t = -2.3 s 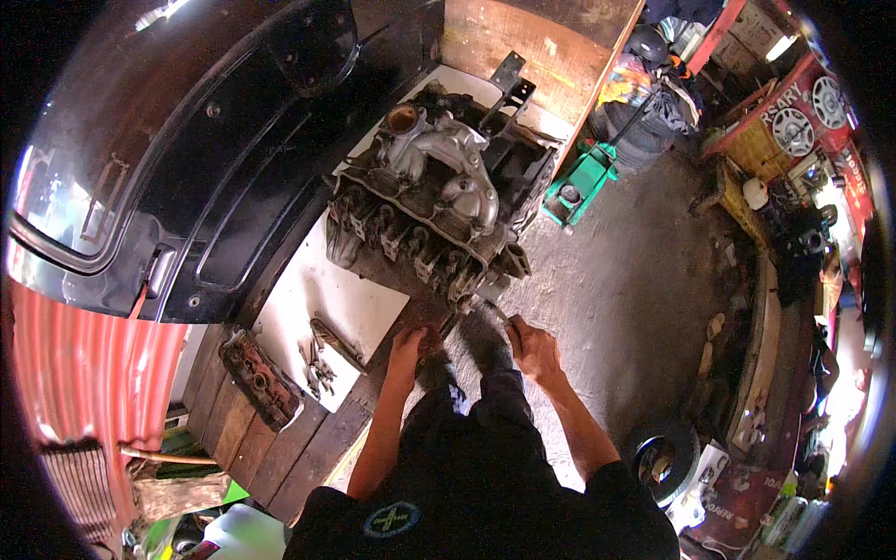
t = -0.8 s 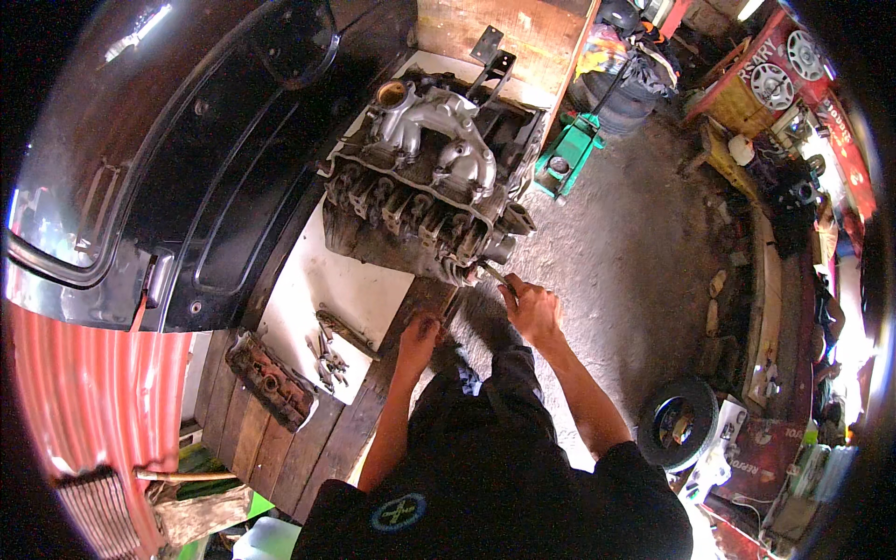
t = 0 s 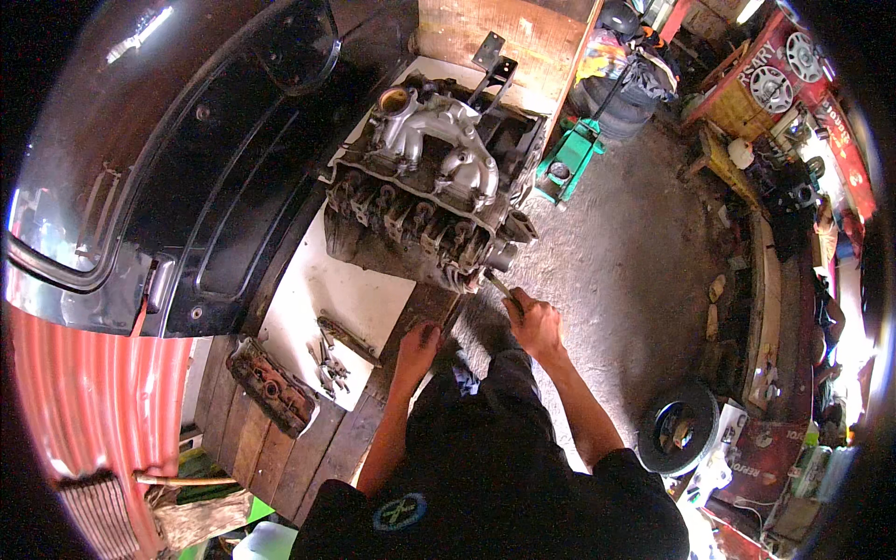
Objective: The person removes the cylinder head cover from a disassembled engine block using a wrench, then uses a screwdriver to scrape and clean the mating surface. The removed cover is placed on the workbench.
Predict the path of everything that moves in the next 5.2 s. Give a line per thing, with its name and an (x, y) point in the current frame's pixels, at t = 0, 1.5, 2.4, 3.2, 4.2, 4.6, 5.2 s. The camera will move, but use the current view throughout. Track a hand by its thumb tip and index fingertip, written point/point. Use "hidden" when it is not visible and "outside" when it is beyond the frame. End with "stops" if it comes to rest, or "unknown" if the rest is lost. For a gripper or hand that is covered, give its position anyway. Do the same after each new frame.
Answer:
flat-bladed scraper with dark handle: (505, 293) (496, 295) (500, 295) (521, 282) stops
left hand: (437, 329)/(437, 327) (433, 319)/(435, 317) (403, 331)/(405, 325) (438, 306)/(439, 303) (438, 317)/(442, 316) (439, 312)/(442, 311) (442, 305)/(447, 303)
right hand: (508, 302)/(513, 296) (501, 304)/(499, 296) (509, 303)/(509, 296) (525, 289)/(530, 284) (522, 286)/(527, 280) (532, 292)/(524, 300) (523, 301)/(527, 288)

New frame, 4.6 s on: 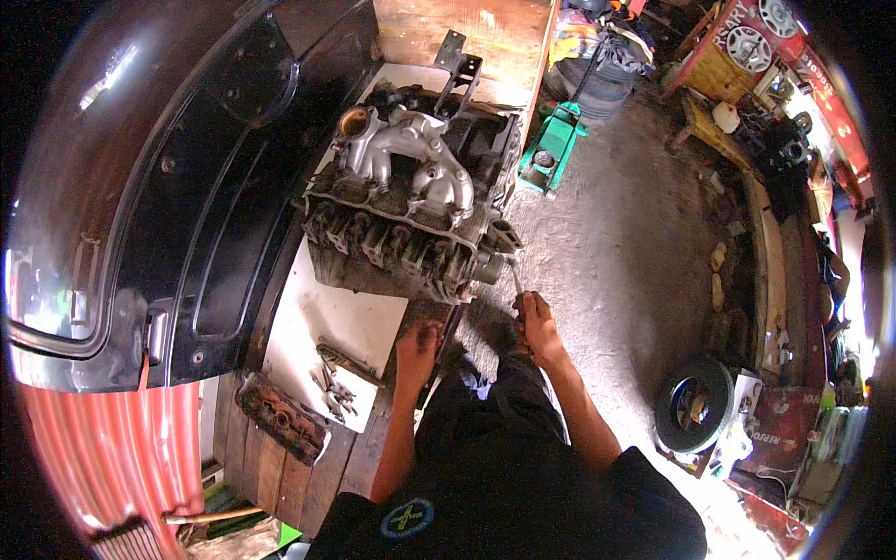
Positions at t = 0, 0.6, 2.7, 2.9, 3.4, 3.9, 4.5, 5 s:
flat-bladed scraper with dark handle: (519, 294) (514, 290) (506, 228) (489, 227) (514, 218) (524, 195) (534, 169) (483, 187)
left hand: (433, 329)/(436, 327) (435, 322)/(439, 319) (479, 296)/(484, 287) (469, 277)/(471, 269) (448, 281)/(454, 271) (451, 282)/(453, 271) (489, 282)/(491, 270) (484, 267)/(485, 257)
right hand: (525, 297)/(518, 305) (516, 308)/(519, 293) (512, 231)/(517, 217) (507, 232)/(511, 226) (526, 218)/(527, 207) (510, 238)/(509, 236) (544, 166)/(531, 159) (502, 199)/(489, 190)

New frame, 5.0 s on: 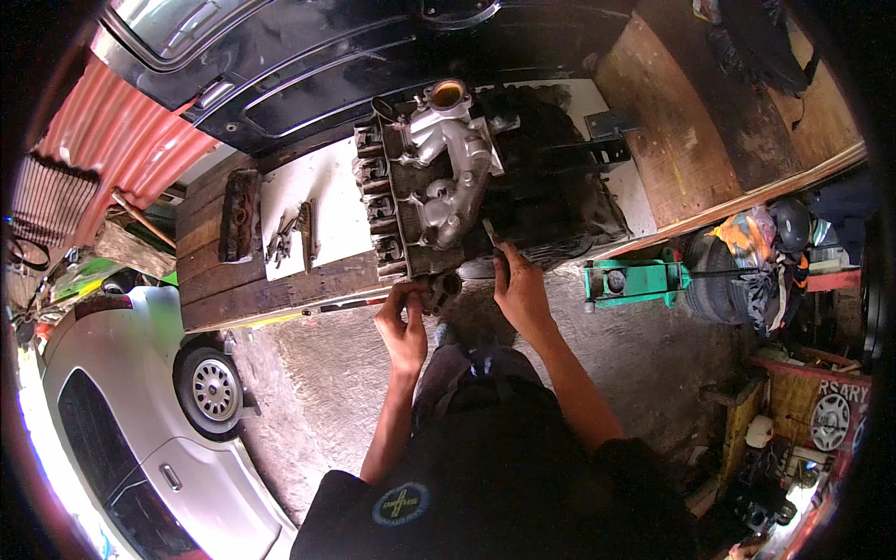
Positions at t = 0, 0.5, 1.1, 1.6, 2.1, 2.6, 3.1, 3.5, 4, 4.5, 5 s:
flat-bladed scraper with dark handle: (497, 245) (484, 272) (543, 274) (574, 240) (573, 193) (559, 202) (528, 205) (530, 204) (556, 191) (535, 188) (537, 192)
left hand: (412, 293)/(422, 289) (407, 284)/(416, 282) (438, 271)/(447, 268) (466, 256)/(474, 250) (470, 273)/(474, 268) (472, 284)/(476, 278) (519, 289)/(522, 282) (497, 301)/(500, 292) (505, 291)/(507, 284) (510, 266)/(511, 261) (506, 266)/(509, 261)
right hand: (497, 269)/(498, 252) (486, 292)/(487, 275) (535, 294)/(539, 275) (582, 254)/(581, 237) (583, 205)/(577, 192) (573, 213)/(559, 197) (542, 209)/(530, 203) (545, 207)/(532, 202) (567, 196)/(555, 190) (557, 200)/(544, 192) (561, 204)/(548, 194)

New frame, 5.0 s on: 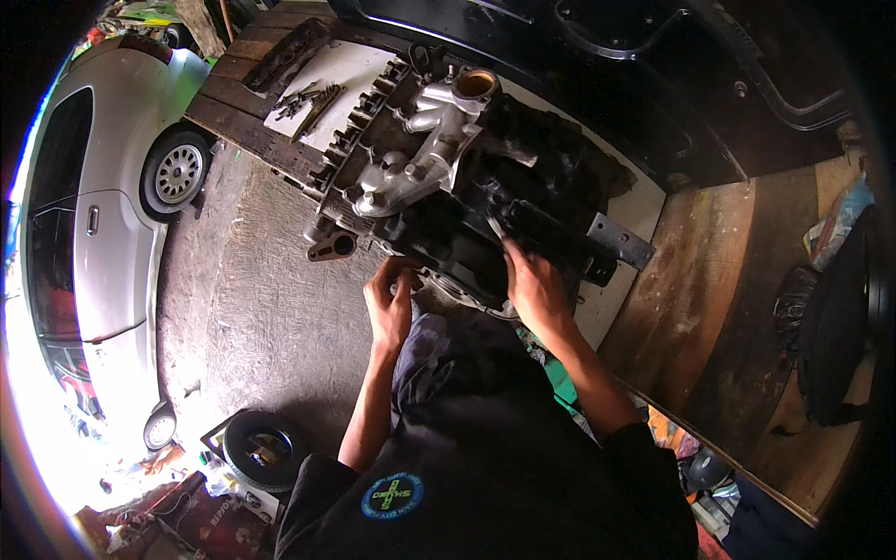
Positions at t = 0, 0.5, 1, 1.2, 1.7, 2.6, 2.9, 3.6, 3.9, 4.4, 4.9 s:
flat-bladed scraper with dark handle: (501, 235) (497, 236) (493, 217) (493, 209) (504, 179) (498, 197) (500, 225) (508, 241) (510, 259) (521, 250) (526, 258)
left hand: (407, 270)/(416, 268) (404, 259)/(413, 257) (397, 261)/(407, 260) (394, 266)/(405, 265) (396, 259)/(406, 258) (398, 262)/(408, 261) (392, 262)/(403, 262) (395, 270)/(404, 270) (389, 265)/(399, 265) (390, 269)/(400, 269) (388, 272)/(398, 273)
right hand: (512, 264)/(509, 245) (506, 261)/(504, 241) (510, 264)/(499, 221) (505, 253)/(498, 212) (507, 221)/(514, 180) (509, 243)/(504, 202) (515, 263)/(510, 220) (526, 294)/(515, 244) (529, 313)/(520, 262) (534, 309)/(528, 255) (539, 309)/(529, 262)

